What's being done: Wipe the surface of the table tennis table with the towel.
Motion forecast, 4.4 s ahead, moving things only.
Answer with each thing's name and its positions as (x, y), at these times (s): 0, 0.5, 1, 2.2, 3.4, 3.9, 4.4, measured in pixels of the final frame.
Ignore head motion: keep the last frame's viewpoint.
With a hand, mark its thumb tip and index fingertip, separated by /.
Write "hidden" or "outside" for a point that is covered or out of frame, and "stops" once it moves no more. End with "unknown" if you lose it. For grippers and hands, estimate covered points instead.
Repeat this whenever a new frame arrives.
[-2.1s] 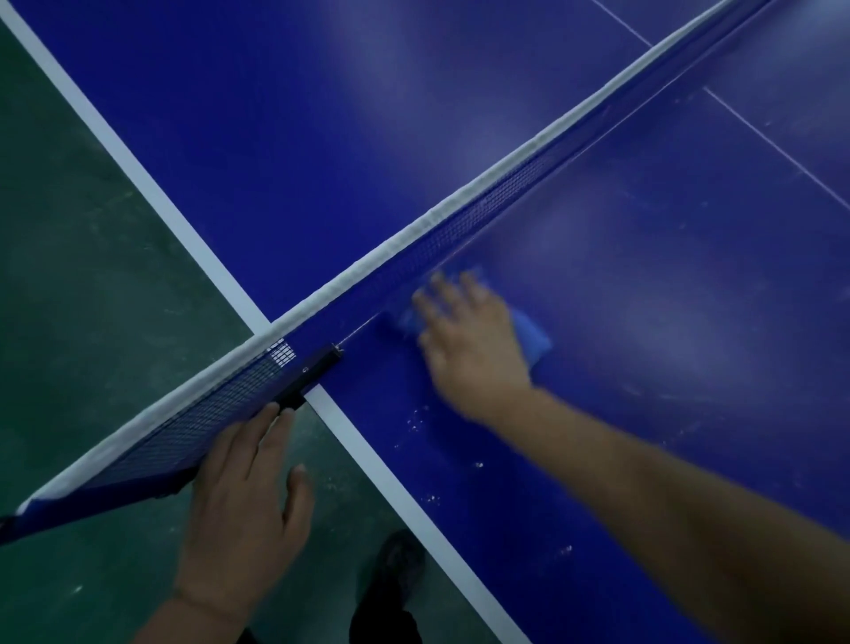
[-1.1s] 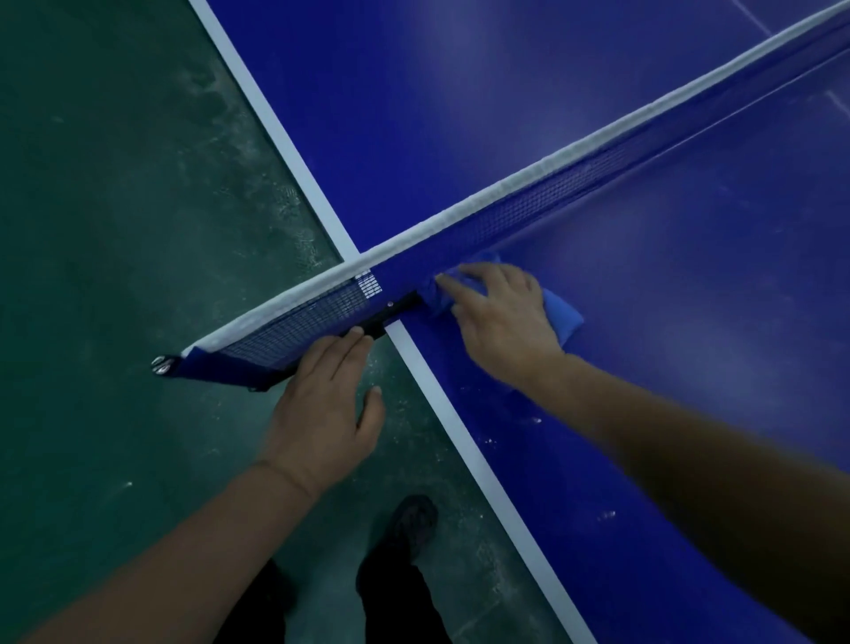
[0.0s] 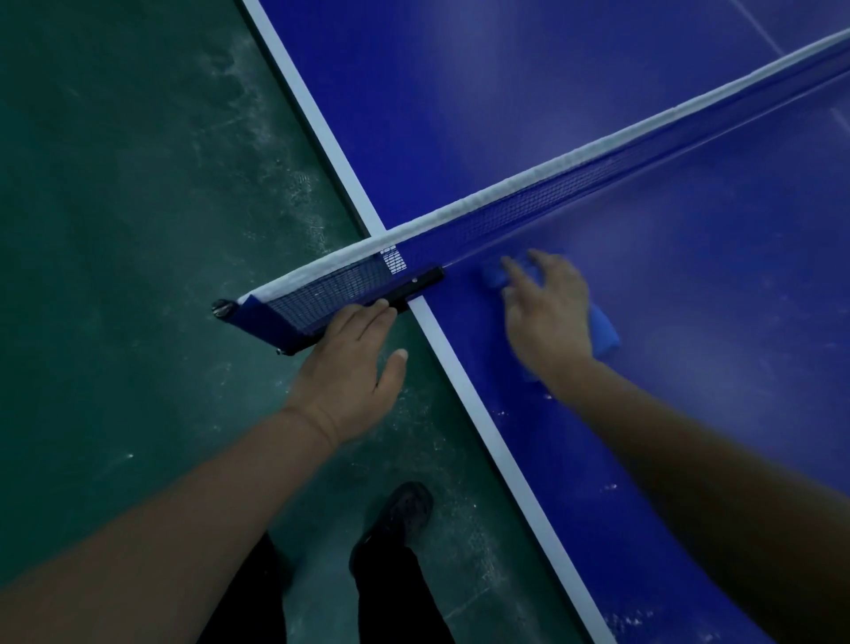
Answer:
folded blue towel: (551, 312) (635, 300) (654, 370) (759, 489) outside (654, 506) (656, 438)
left hand: (399, 350)/(388, 309) (401, 352)/(385, 320) (405, 347)/(410, 317) (513, 392)/(528, 341) stops
right hand: (512, 288)/(509, 262) (609, 279)/(613, 256) (615, 358)/(611, 326) (731, 442)/(755, 421) (697, 609)/(745, 624) (638, 455)/(673, 438) (625, 400)/(652, 375)

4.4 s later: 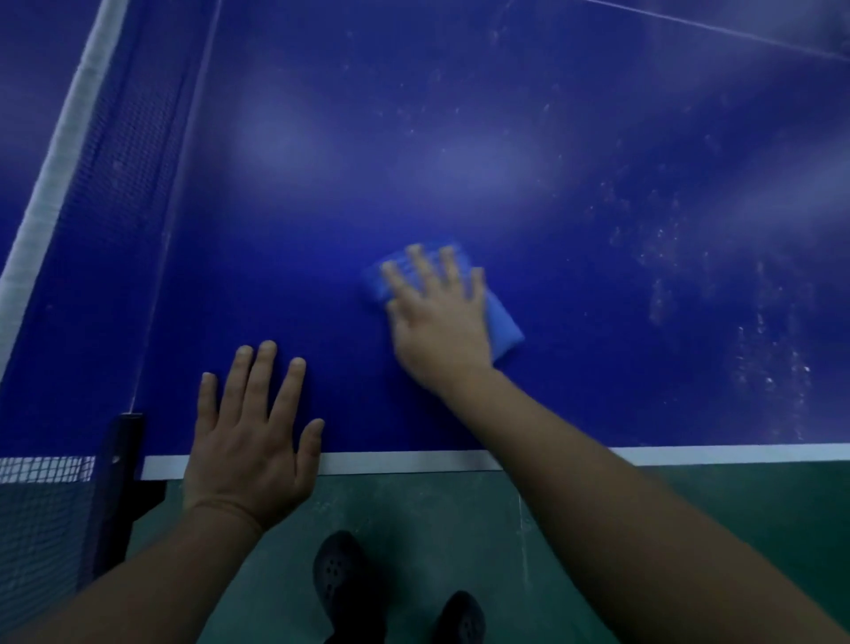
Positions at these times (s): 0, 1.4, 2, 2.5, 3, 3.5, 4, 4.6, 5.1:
folded blue towel: (442, 304) (558, 341) (388, 295) (270, 298) (262, 247) (348, 160) (446, 176) (442, 257) (445, 352)
left hand: (315, 417)/(287, 363) (316, 418)/(288, 362) (316, 415)/(291, 365) (301, 409)/(267, 363) (292, 379)/(247, 346) (291, 381)/(258, 348) (287, 378)/(251, 348) stops
right hand: (395, 308)/(391, 267) (523, 315)/(540, 280) (340, 309)/(331, 271) (251, 349)/(210, 332) (237, 284)/(195, 267) (309, 166)/(293, 133) (408, 180)/(396, 144) (419, 290)/(384, 265) (455, 394)/(405, 401)

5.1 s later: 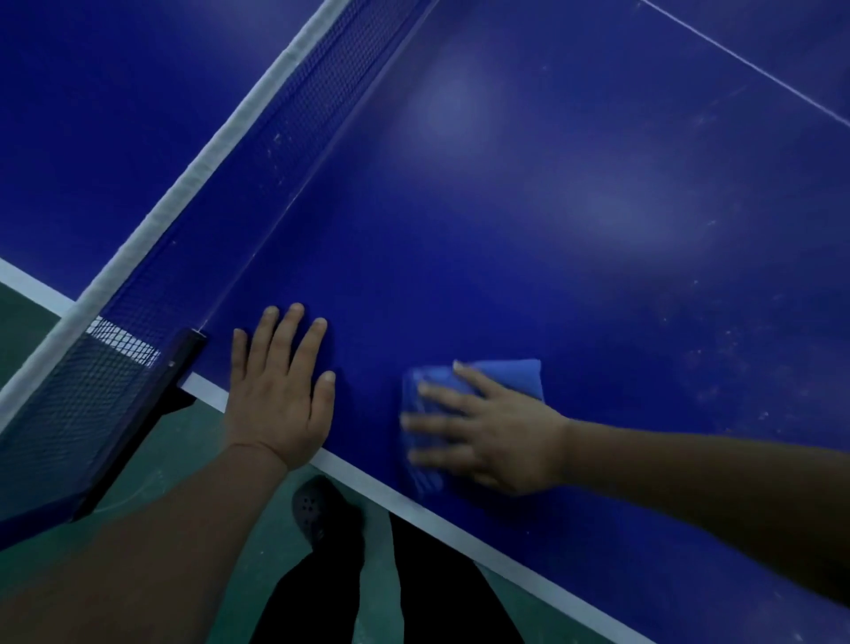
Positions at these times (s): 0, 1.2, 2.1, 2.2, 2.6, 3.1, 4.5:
folded blue towel: (467, 416) (594, 418) (558, 294) (538, 290) (548, 281) (539, 136) (496, 15)
left hand: (324, 368)/(310, 321) (327, 370)/(313, 317) (324, 367)/(313, 318) (323, 367)/(313, 317) (332, 372)/(315, 320) (407, 216)/(390, 170) (400, 219)/(384, 181)
right hand: (455, 458)/(408, 438) (557, 413)/(545, 369) (523, 281)/(522, 244) (499, 270)/(505, 235) (513, 264)/(514, 228) (504, 143)/(493, 110) (460, 11)/outside

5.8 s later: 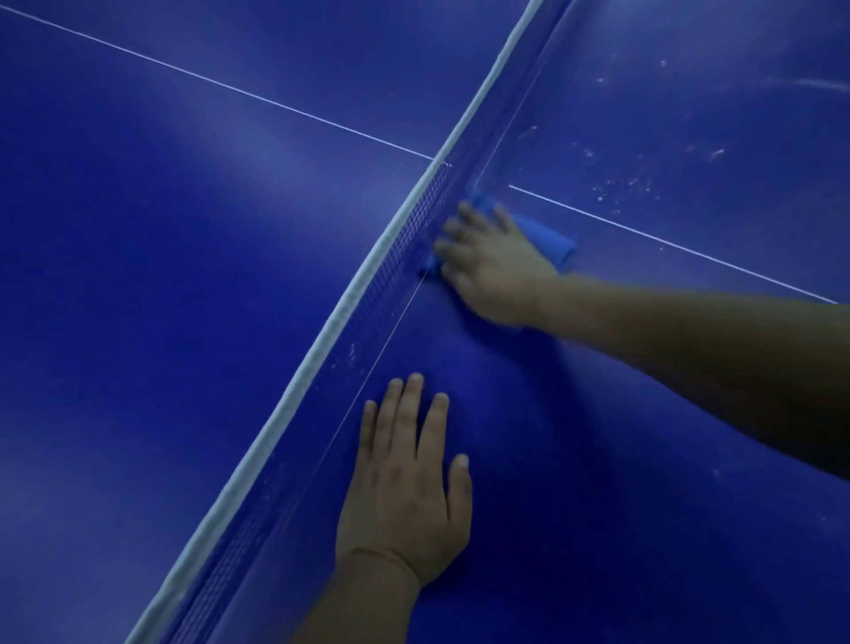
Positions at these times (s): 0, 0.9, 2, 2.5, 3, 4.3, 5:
folded blue towel: (494, 248) (696, 310) (667, 387) (674, 447) (610, 530) (738, 344) outside
right hand: (444, 272)/(431, 250) (660, 277)/(686, 248) (608, 397)/(586, 357) (637, 478)/(595, 438) (612, 584)/(555, 569) (690, 321)/(703, 283) (835, 388)/(812, 343)

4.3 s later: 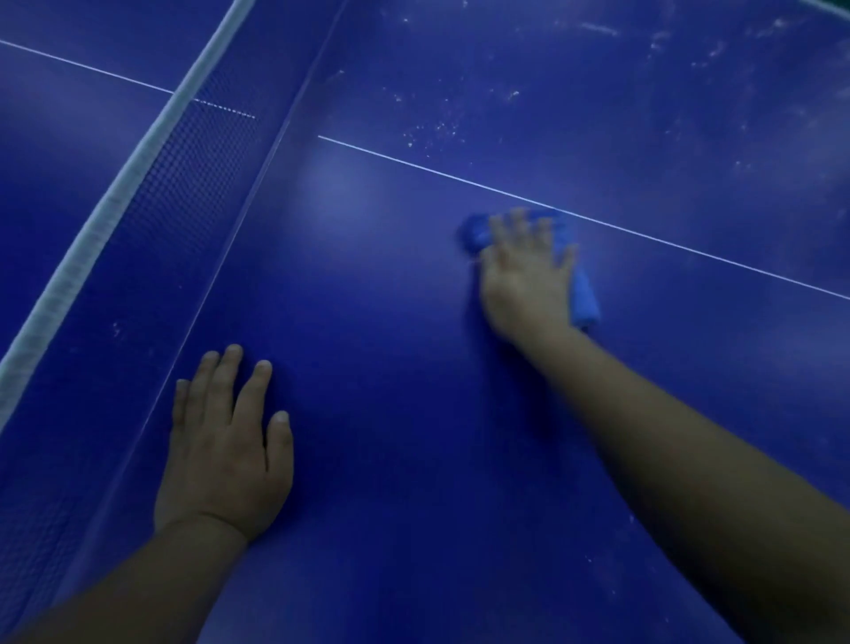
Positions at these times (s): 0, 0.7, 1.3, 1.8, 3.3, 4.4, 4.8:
folded blue towel: (531, 268) (634, 298) (665, 384) (689, 483) outside outside outside
left hand: (279, 412)/(256, 367) (282, 413)/(258, 363) (286, 430)/(242, 370) outside/(360, 629) outside/(370, 625) outside/(379, 632) outside/(376, 633)
right hand: (491, 253)/(502, 217) (598, 293)/(587, 259) (624, 364)/(619, 322) (644, 473)/(629, 421) outside outside outside

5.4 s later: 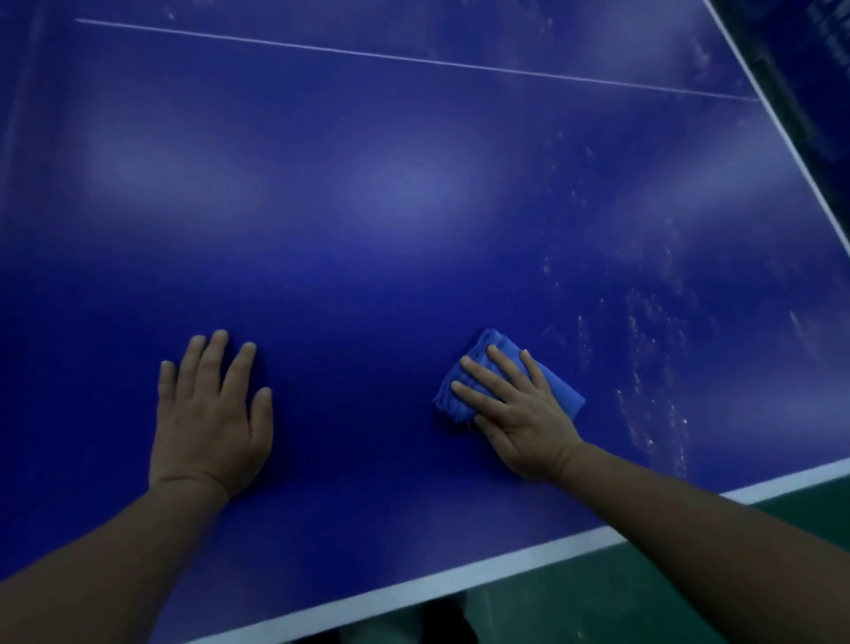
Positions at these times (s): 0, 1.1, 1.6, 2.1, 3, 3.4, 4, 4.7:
folded blue towel: (506, 392) (498, 126) (381, 114) (524, 103) (594, 113) (578, 144) (594, 195) (586, 286)
left hand: (262, 391)/(241, 350) (404, 223)/(371, 207) (401, 228)/(370, 213) (404, 228)/(372, 215) (405, 223)/(369, 210) (405, 224)/(369, 209) (409, 227)/(371, 205) (455, 434)/(421, 400)
right hand: (476, 413)/(454, 382) (468, 122)/(458, 102) (349, 116)/(336, 93) (497, 88)/(504, 68) (568, 98)/(565, 79) (555, 155)/(534, 139) (562, 201)/(546, 178) (553, 301)/(533, 272)

